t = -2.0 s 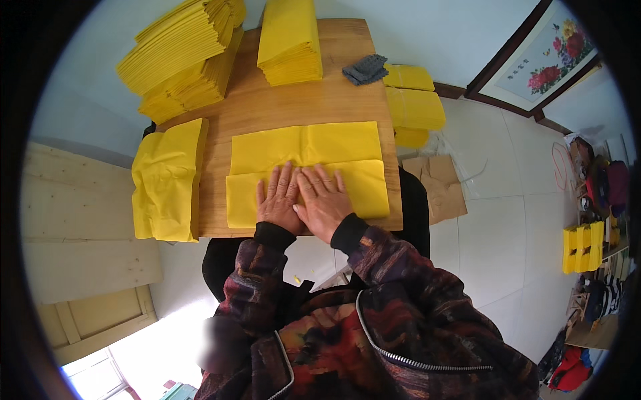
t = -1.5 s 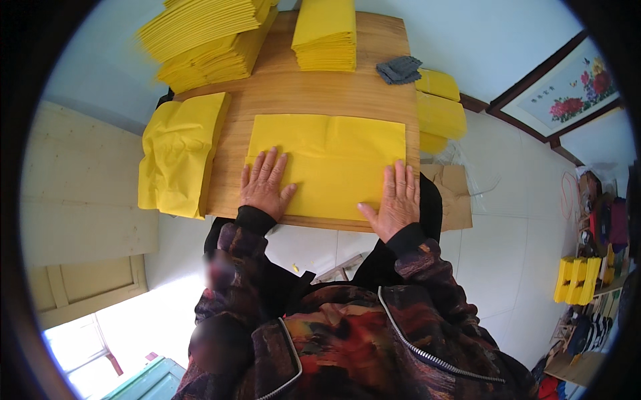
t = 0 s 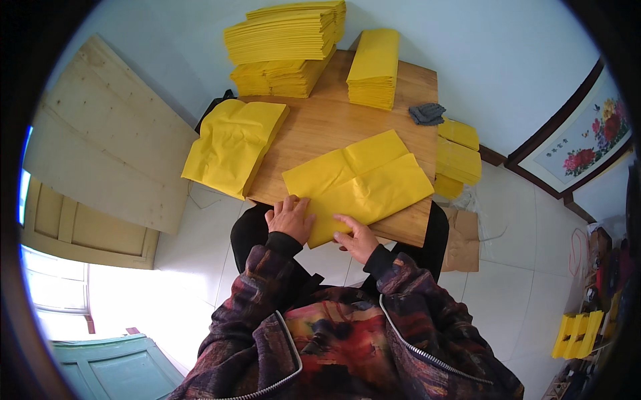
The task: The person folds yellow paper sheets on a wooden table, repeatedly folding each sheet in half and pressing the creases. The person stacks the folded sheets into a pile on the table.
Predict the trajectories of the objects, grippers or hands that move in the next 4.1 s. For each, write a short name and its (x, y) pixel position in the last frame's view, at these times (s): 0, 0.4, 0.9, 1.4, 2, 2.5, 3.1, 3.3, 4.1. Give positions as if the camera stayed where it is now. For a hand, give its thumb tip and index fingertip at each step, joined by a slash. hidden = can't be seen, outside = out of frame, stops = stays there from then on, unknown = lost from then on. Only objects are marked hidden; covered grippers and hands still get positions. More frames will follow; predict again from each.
folded yellow paper sheet: (356, 185) (335, 204) (351, 194) (348, 192) (352, 196) (349, 200) (348, 202) (349, 203) (348, 194)
left hand: (312, 218)/(304, 200) (311, 235)/(310, 229) (316, 236)/(317, 192) (365, 195)/(366, 171) (317, 185)/(314, 162) (292, 193)/(305, 177) (281, 214)/(302, 193) (283, 213)/(301, 194) (283, 202)/(288, 195)
right hand: (335, 236)/(334, 221) (384, 225)/(380, 230) (386, 209)/(389, 188) (374, 194)/(373, 176) (382, 205)/(383, 179) (393, 246)/(398, 201) (401, 239)/(398, 209) (401, 238)/(398, 212) (408, 226)/(406, 223)

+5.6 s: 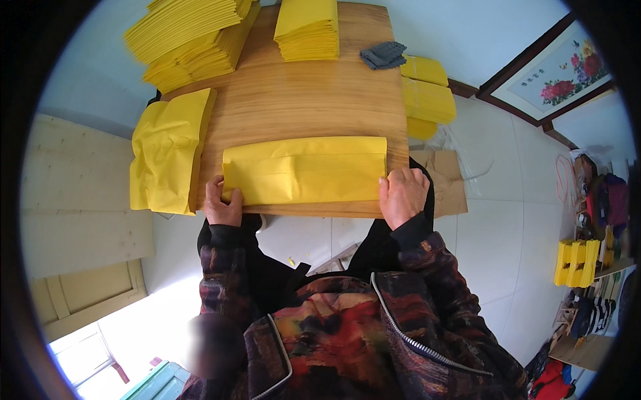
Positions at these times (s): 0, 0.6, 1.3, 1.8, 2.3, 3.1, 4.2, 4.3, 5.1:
left hand: (235, 190)/(224, 177) (231, 186)/(223, 178) (238, 181)/(234, 180) (236, 181)/(234, 181) (233, 182)/(231, 179) (271, 174)/(253, 152) (323, 164)/(315, 136) (314, 163)/(306, 136) (261, 164)/(250, 140)
right hand: (381, 181)/(391, 184) (384, 177)/(394, 178) (387, 177)/(396, 177) (288, 217)/(282, 178) (312, 211)/(314, 166) (330, 204)/(332, 163) (327, 165)/(328, 132) (325, 166)/(328, 132) (295, 149)/(301, 122)

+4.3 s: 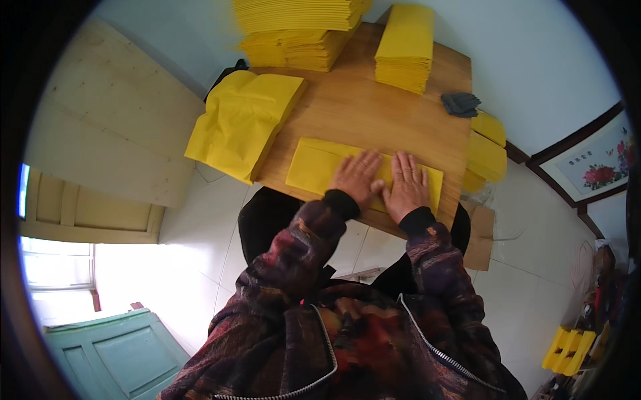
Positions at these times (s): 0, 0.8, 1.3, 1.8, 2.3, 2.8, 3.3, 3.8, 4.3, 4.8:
left hand: (375, 179)/(375, 153) (327, 163)/(324, 139) unknown
right hand: (383, 185)/(395, 156) (363, 160)/(375, 139) unknown

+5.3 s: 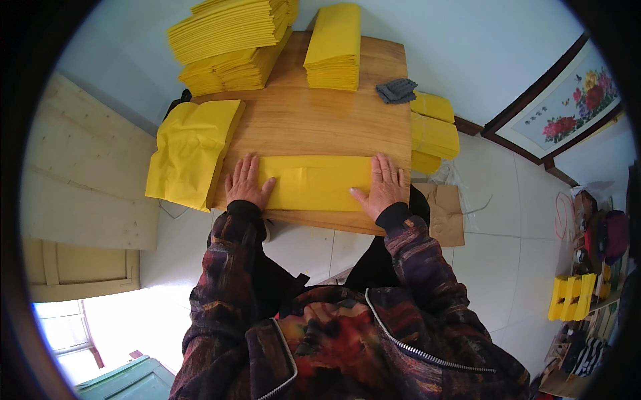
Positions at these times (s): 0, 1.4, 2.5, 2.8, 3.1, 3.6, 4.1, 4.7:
folded yellow paper sheet: (316, 182) (329, 202) (355, 191) (338, 78) (328, 31) (333, 44) stops
right hand: (353, 190)/(377, 157) (356, 244)/(354, 232) (376, 218)/(371, 195) (370, 91)/(361, 71) (349, 30)/(345, 22) (350, 42)/(350, 36) stops

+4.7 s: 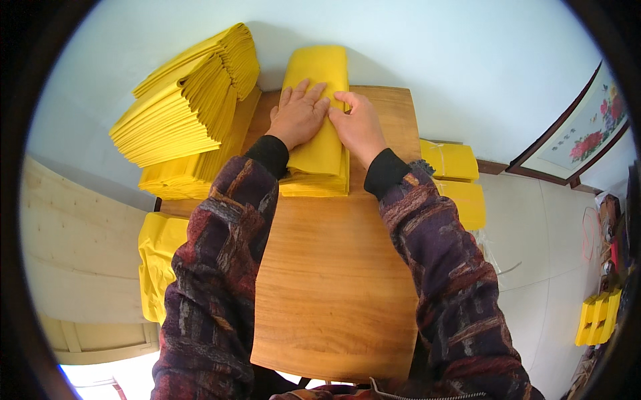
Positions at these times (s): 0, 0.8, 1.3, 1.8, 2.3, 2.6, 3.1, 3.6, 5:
folded yellow paper sheet: (316, 108) (314, 106) (309, 100) (301, 106) stops
crumpled yellow paper sheet: (163, 262) (163, 262) (163, 262) (163, 262) (163, 262) (163, 262) (163, 262) (163, 262) (167, 280)
left hand: (325, 102)/(320, 85) (318, 103)/(316, 82) (302, 138)/(300, 110) (274, 340)/(274, 327) (215, 342)/(214, 340) (215, 346)/(215, 343) (211, 343)/(211, 340) (176, 319)/(173, 317) (182, 319)/(182, 315)
right hand: (331, 110)/(337, 99) (339, 119)/(344, 102) (386, 219)/(387, 200) (338, 330)/(338, 325) (256, 326)/(258, 325) (354, 234)/(356, 232) (419, 176)/(425, 174) (278, 285)/(272, 281) (196, 319)/(193, 316)

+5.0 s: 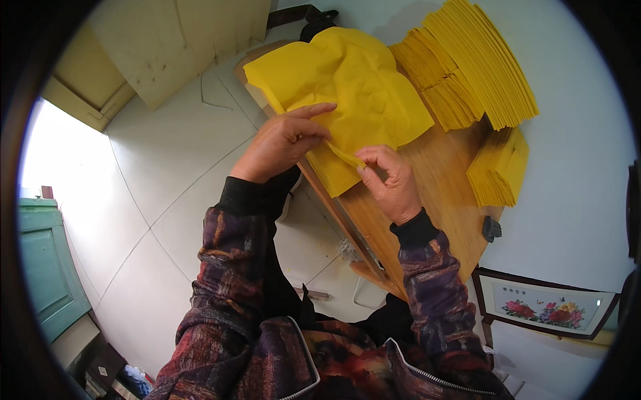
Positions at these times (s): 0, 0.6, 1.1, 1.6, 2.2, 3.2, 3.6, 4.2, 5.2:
left hand: (313, 142)/(323, 139) (326, 155)/(334, 150) (325, 151)/(331, 148) (330, 142)/(338, 138) (327, 144)/(338, 139) (333, 143)/(334, 138) (333, 143)/(336, 137) (332, 141)/(338, 136) (335, 152)/(341, 136)
right hand: (362, 167)/(361, 161) (363, 170)/(364, 164) (371, 166)/(372, 160) (360, 185)/(352, 171) (364, 169)/(364, 166) (362, 179)/(361, 174) (359, 180)/(359, 171) (364, 177)/(365, 171) (372, 152)/(376, 153)

